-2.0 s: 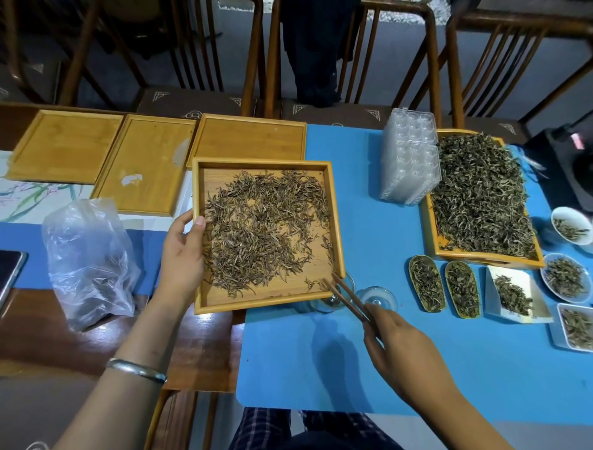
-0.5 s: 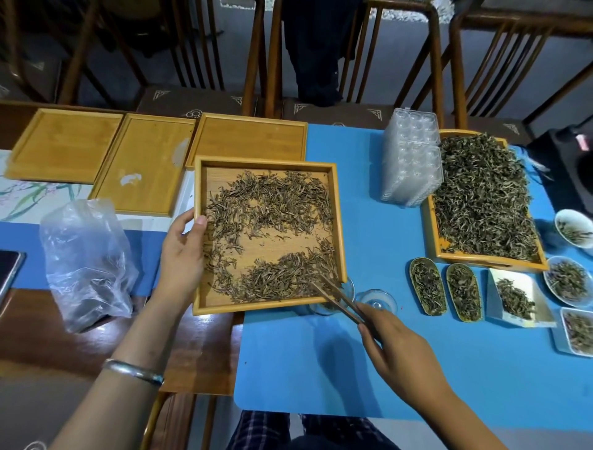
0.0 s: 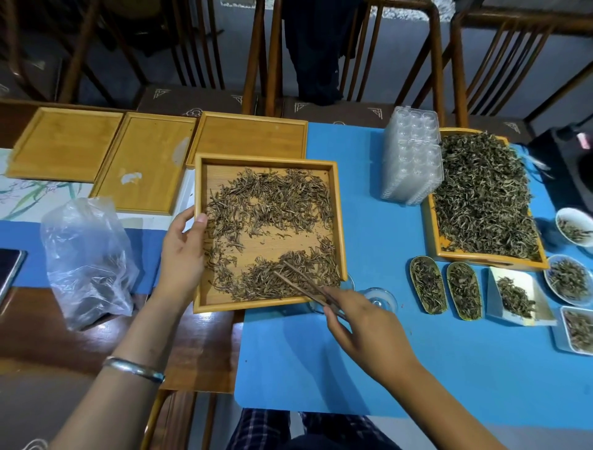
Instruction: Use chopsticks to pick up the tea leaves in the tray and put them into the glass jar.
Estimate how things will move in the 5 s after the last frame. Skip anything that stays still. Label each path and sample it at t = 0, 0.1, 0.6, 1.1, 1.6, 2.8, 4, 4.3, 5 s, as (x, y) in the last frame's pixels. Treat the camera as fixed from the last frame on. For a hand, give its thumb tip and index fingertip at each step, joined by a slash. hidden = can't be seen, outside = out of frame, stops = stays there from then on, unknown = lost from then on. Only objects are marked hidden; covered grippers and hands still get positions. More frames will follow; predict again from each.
wooden tea tongs: (311, 289) (319, 288) (362, 308) (355, 303) (331, 300) (352, 299) (277, 292) (310, 295) (348, 299)
bunch of dried tea leaves: (270, 231) (270, 231) (268, 227) (269, 224) (268, 221) (262, 217) (268, 216) stops
right hand: (324, 310)/(319, 287) (332, 311)/(326, 289) (374, 334)/(370, 314) (368, 330)/(365, 313) (346, 320)/(337, 301) (368, 318)/(361, 306) (294, 308)/(287, 288) (328, 311)/(318, 291) (367, 317)/(359, 301)

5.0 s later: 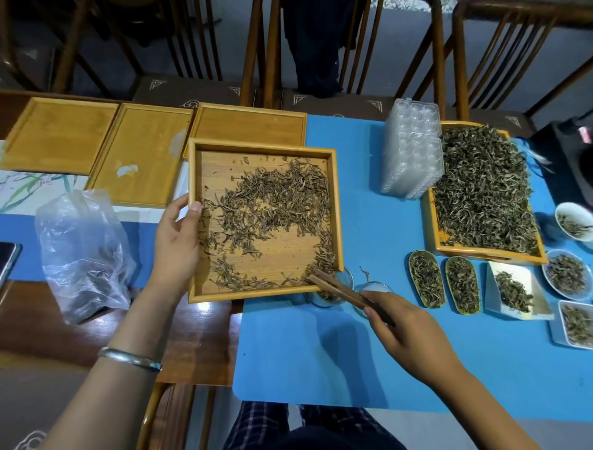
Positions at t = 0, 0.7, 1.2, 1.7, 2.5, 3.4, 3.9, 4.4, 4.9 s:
wooden tea tongs: (347, 293) (349, 287) (358, 294) (348, 289) (336, 199) (342, 278) (357, 300) (317, 279) (349, 294)
bunch of dried tea leaves: (271, 210) (271, 208) (271, 204) (272, 203) (283, 222) (288, 242) stops
left hand: (194, 204)/(194, 199) (194, 203)/(193, 195) (195, 196)/(191, 188) stops
right hand: (365, 311)/(357, 295) (361, 309)/(360, 291) (379, 318)/(375, 303) (363, 305)/(357, 294) (349, 219)/(353, 204) (358, 312)/(362, 290) (374, 338)/(375, 315) (343, 308)/(338, 285) (371, 332)/(365, 306)

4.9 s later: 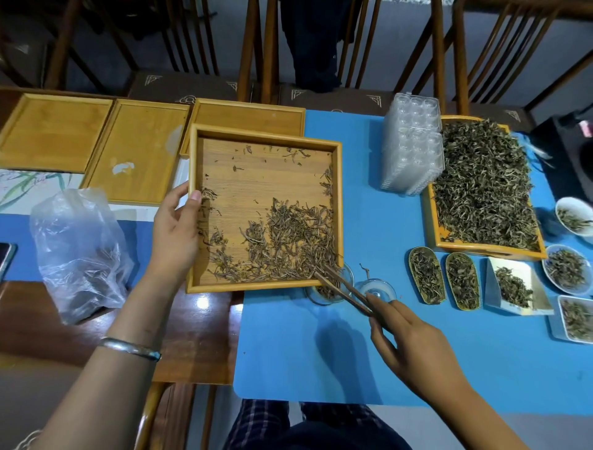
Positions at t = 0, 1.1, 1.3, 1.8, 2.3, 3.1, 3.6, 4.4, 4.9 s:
wooden tea tongs: (350, 292) (354, 296) (361, 298) (330, 280) (357, 296) (311, 234) (337, 277) (359, 290) (340, 177)
bunch of dried tea leaves: (290, 241) (288, 242) (288, 242) (288, 243) (289, 244) (280, 249) (281, 259) (275, 258) (274, 257)
right hand: (373, 330)/(366, 304) (370, 327)/(366, 306) (378, 332)/(374, 310) (349, 306)/(343, 282) (376, 323)/(369, 302) (328, 261)/(328, 238) (351, 306)/(349, 285) (377, 318)/(374, 301) (348, 192)/(353, 197)

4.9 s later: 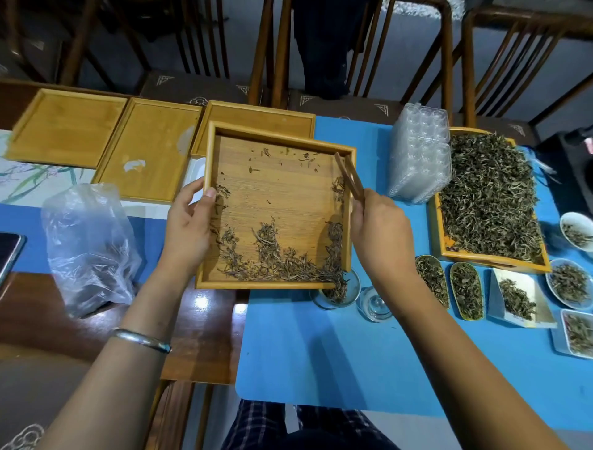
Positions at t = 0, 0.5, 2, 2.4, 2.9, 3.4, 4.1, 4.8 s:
wooden tea tongs: (352, 183) (351, 231) (354, 295) (350, 276) (256, 193) (252, 274) (275, 281) (344, 288)
bunch of dried tea leaves: (284, 259) (285, 260) (274, 261) (273, 260) (267, 259) (272, 258) (280, 260) (315, 268)
right hand: (360, 197)/(364, 203) (355, 249)/(361, 250) (361, 324)/(364, 317) (357, 304)/(359, 288) (269, 211)/(274, 196) (276, 300)/(276, 284) (302, 300)/(294, 278) (372, 308)/(362, 292)

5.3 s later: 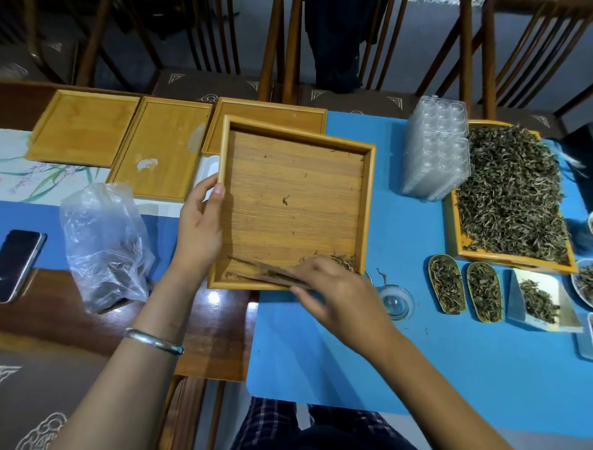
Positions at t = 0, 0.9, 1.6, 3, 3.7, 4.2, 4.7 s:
wooden tea tongs: (269, 275) (341, 280) (281, 270) (334, 247) (356, 256) (367, 288) (349, 287)
bunch of dried tea leaves: (334, 263) (333, 268) hidden (335, 271) (339, 270) (339, 273) (342, 275)
right hand: (295, 288)/(287, 269) (370, 298)/(361, 281) (314, 276)/(304, 261) (353, 271)/(353, 256) (371, 280)/(371, 264) (385, 313)/(383, 298) (374, 310)/(369, 290)

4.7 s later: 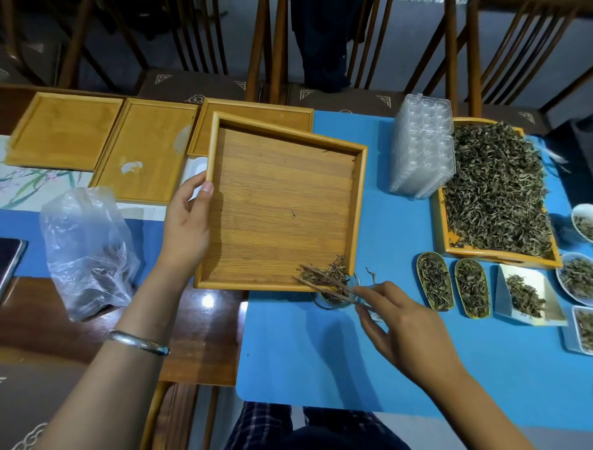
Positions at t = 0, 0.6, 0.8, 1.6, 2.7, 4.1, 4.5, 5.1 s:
square bamboo tray: (283, 207) (282, 207) (282, 206) (282, 205) (283, 205) (288, 196) stops
wooden tea tongs: (335, 288) (352, 269) (341, 226) (344, 287) (372, 292) (363, 280) (349, 291) (349, 291)
bunch of dried tea leaves: (328, 276) (331, 280) (331, 281) (337, 287) (335, 297) stops
left hand: (208, 184)/(214, 176) (208, 184)/(212, 175) (208, 184)/(212, 175) (208, 182)/(213, 172) (208, 183)/(212, 172) (216, 182)/(211, 164) stops
right hand: (360, 310)/(355, 290) (378, 291)/(375, 277) (355, 249)/(360, 235) (369, 308)/(361, 291) (398, 305)/(391, 300) (387, 322)/(384, 293) (378, 323)/(373, 300) (384, 321)/(369, 297)

